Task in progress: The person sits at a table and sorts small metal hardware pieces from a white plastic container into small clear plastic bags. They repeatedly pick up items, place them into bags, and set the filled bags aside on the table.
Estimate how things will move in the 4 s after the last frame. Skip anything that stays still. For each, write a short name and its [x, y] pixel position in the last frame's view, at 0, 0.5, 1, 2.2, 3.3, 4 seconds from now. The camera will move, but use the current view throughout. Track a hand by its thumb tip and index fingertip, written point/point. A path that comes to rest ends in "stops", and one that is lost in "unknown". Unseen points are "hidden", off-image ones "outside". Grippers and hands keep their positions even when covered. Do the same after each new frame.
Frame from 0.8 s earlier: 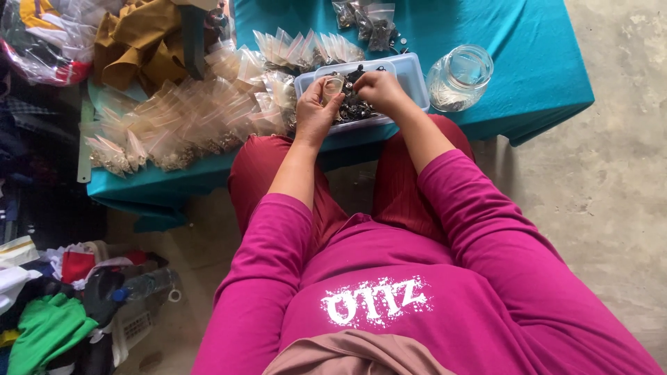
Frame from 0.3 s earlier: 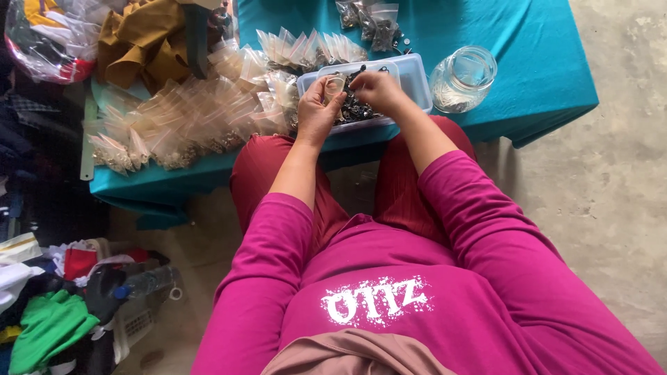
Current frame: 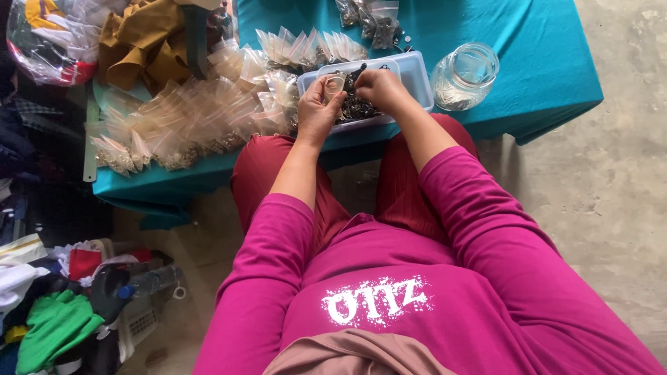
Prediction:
right hand: [357, 93]/[354, 89] [361, 74]/[367, 85] [369, 103]/[358, 98] [356, 108]/[358, 103] [384, 63]/[375, 64] [376, 59]/[372, 57]

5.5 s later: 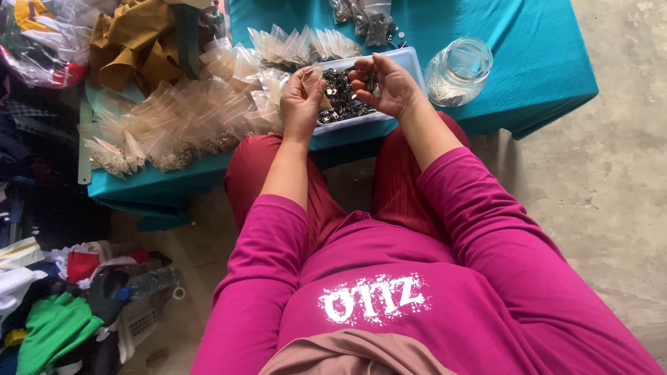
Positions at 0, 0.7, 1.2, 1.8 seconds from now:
handful of small dark metal hardware pieces: [371, 82] [372, 75] [372, 69] hidden
right hand: [373, 52]/[356, 63] [343, 114]/[339, 114] [374, 67]/[370, 58] [347, 107]/[343, 110]

